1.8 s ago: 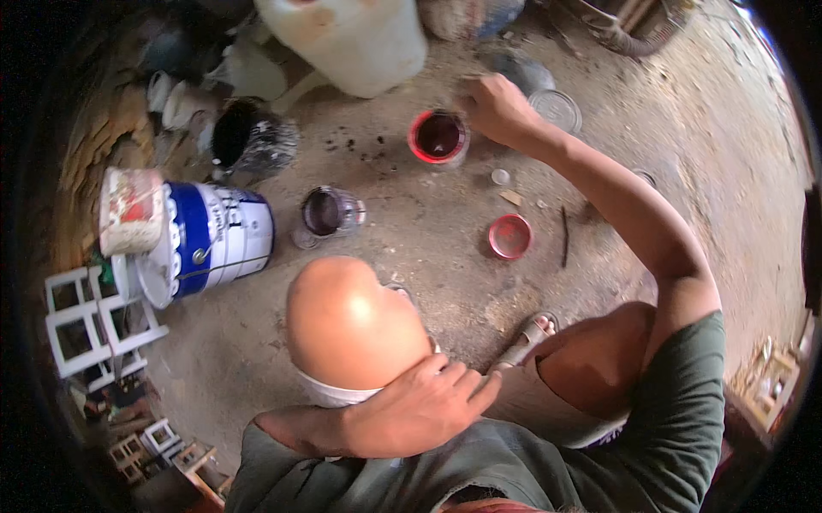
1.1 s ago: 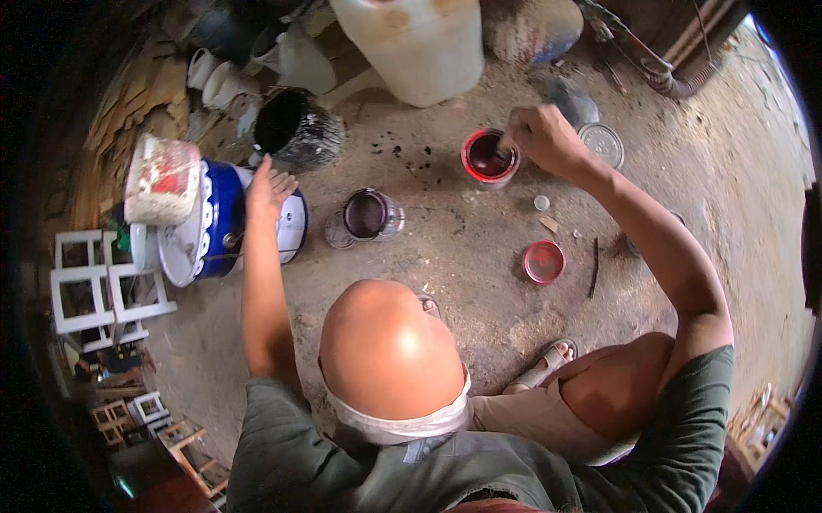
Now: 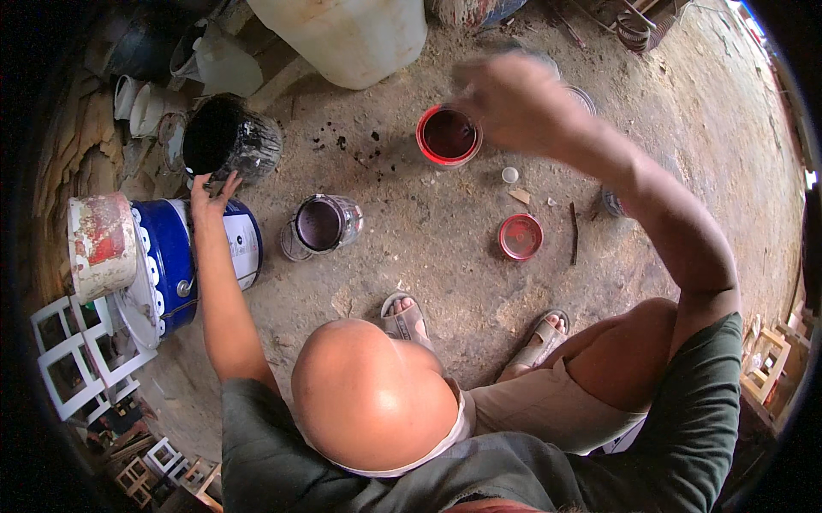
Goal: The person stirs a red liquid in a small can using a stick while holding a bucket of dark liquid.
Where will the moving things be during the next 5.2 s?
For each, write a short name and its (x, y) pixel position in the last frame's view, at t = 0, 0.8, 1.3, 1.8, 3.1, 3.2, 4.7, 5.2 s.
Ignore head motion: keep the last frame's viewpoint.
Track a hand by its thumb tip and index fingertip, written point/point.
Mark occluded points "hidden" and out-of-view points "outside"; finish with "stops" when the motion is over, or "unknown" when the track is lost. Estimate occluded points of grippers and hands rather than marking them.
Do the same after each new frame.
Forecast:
black paint bucket: (231, 139) (231, 128) (296, 120) (321, 107) (362, 100) (361, 100) (366, 99) (353, 103)
wooden stirring stick: (462, 108) (484, 103) stops
left hand: (208, 171)/(215, 174) (182, 195)/(183, 189) (252, 178)/(242, 189) (292, 155)/(277, 179) (368, 130)/(336, 155) (366, 130)/(336, 155) (360, 125)/(331, 144) (317, 117)/(308, 137)
right hand: (459, 114)/(472, 99) (261, 197)/(303, 118) (314, 200)/(338, 132) (330, 196)/(341, 136) (339, 189)/(335, 145) (339, 189)/(335, 145) (343, 188)/(343, 142) (347, 186)/(360, 137)

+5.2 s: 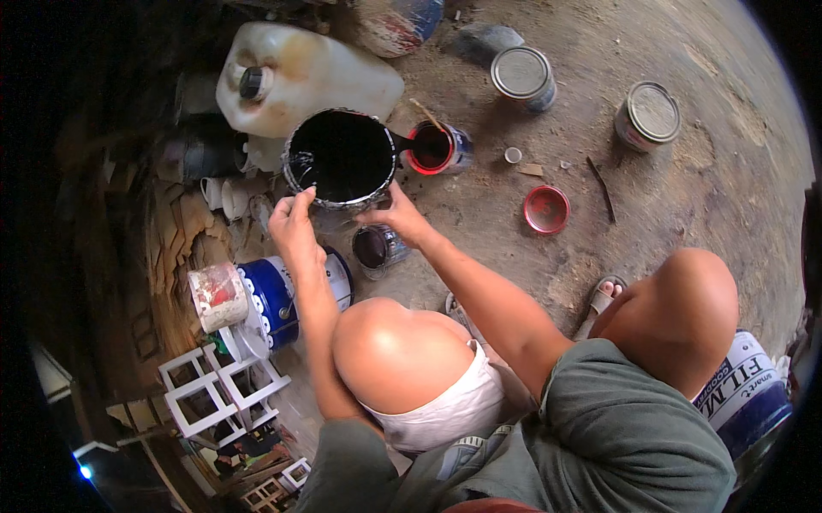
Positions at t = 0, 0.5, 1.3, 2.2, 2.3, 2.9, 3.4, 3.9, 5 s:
black paint bucket: (340, 164) (344, 157) (344, 178) (331, 191) stops
wooden stirring stick: (429, 117) (429, 117) (429, 117) (423, 143) (421, 141) (433, 135) (421, 130) (419, 134) (417, 138)
left hand: (308, 189)/(308, 203) (297, 190)/(298, 188) (296, 218)/(307, 211) (312, 229)/(317, 229) (300, 244)/(303, 243) (479, 391)/(481, 375) (480, 389)/(496, 367) (487, 384)/(496, 365) (489, 384)/(496, 368)
right hand: (360, 219)/(371, 178) (369, 216)/(401, 173) (414, 118)/(440, 93) (422, 141)/(431, 128) (417, 146)/(427, 134) (422, 133)/(433, 122) (426, 128)/(435, 118) (416, 128)/(426, 110) (416, 120)/(426, 107)

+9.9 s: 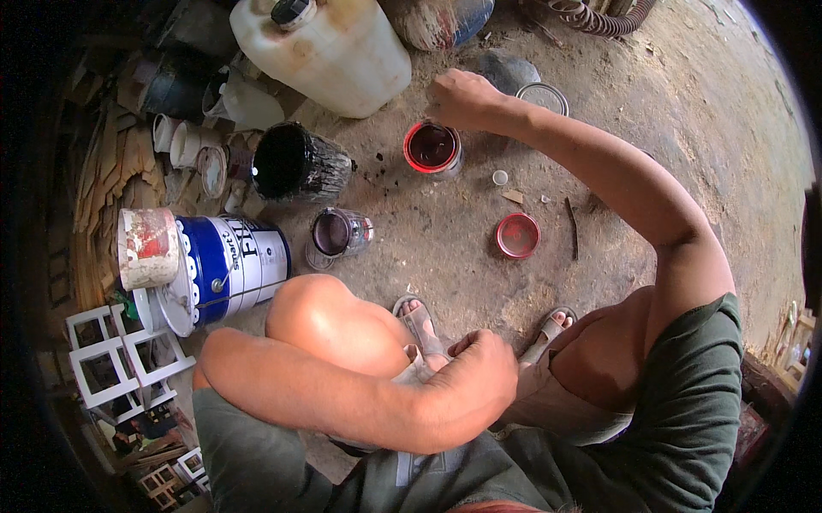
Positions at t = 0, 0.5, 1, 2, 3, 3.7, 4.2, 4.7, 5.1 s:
wooden stirring stick: (433, 118) (427, 132) (442, 131) (434, 133) (429, 130) (442, 132) (427, 131) (428, 117) (423, 95)
right hand: (435, 114)/(444, 104) (427, 112)/(439, 99) (430, 110)/(442, 103) (431, 114)/(440, 107) (433, 109)/(438, 101) (430, 115)/(444, 102) (439, 109)/(445, 103) (432, 83)/(442, 75) (439, 40)/(469, 35)

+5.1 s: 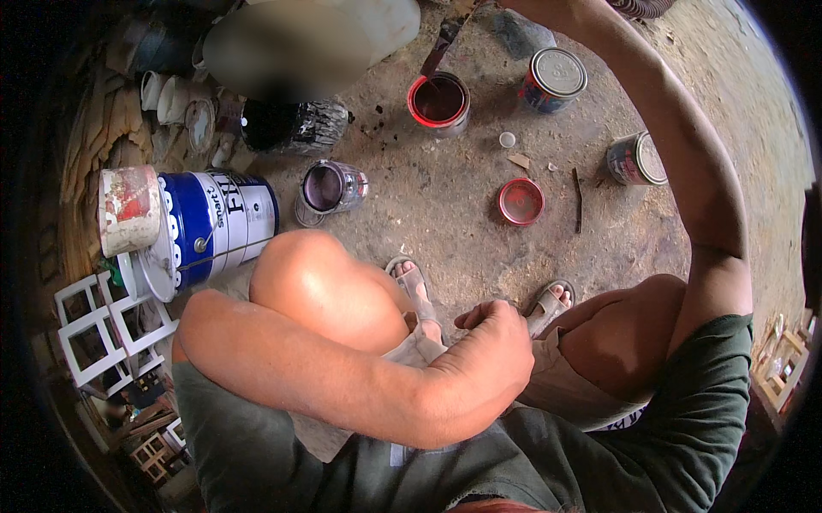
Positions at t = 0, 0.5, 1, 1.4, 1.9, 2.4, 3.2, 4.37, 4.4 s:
wooden stirring stick: (446, 38) (429, 105) (445, 100) (454, 82) (468, 53) (471, 44) (457, 70) (449, 85) (448, 91)
left hand: (425, 325)/(475, 325) (437, 335)/(496, 343) (453, 339)/(518, 358) (465, 325)/(537, 354) (490, 287)/(567, 333) (508, 301)/(570, 330) (501, 322)/(552, 325) (445, 348)/(482, 335) (444, 348)/(479, 334)
right hand: outside (441, 88)/(446, 84) (441, 82)/(450, 74) (451, 69)/(459, 65) (511, 6)/(514, 18) outside/(527, 4) (463, 56)/(472, 52) (445, 78)/(452, 63) (442, 76)/(450, 64)

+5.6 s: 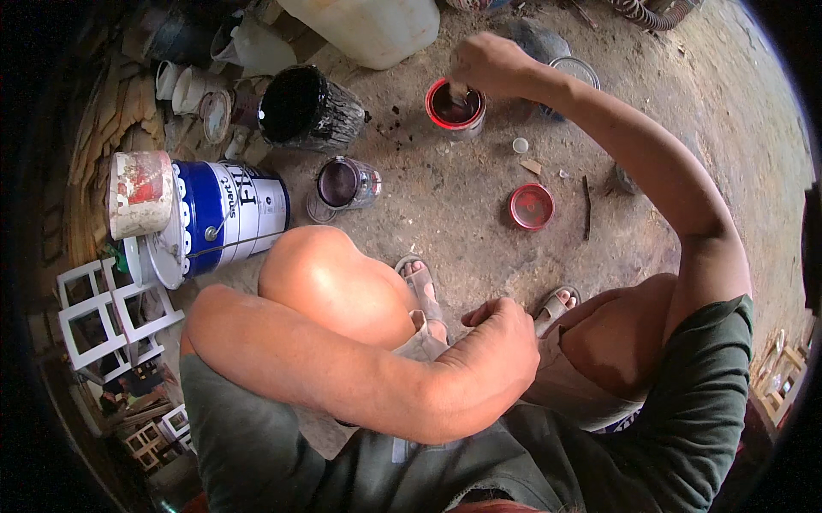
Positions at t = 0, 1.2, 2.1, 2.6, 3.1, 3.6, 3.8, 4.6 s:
black paint bucket: (310, 110) (311, 110) (299, 97) (292, 92) (342, 83) (375, 78) (375, 76) (395, 66)
wooden stirring stick: (459, 92) (470, 75) (486, 78) stops
left hand: (467, 355)/(494, 329) (266, 121)/(273, 124) (258, 112)/(256, 104) (252, 116)/(250, 108) (317, 100)/(302, 99) (365, 86)/(345, 89) (372, 87)/(351, 88) (403, 73)/(370, 77)
right hand: (463, 76)/(473, 69) (474, 72)/(488, 66) (407, 160)/(410, 153) (301, 159)/(355, 119) (328, 155)/(359, 129) (350, 148)/(367, 127) (351, 149)/(362, 131) (358, 136)/(359, 123)

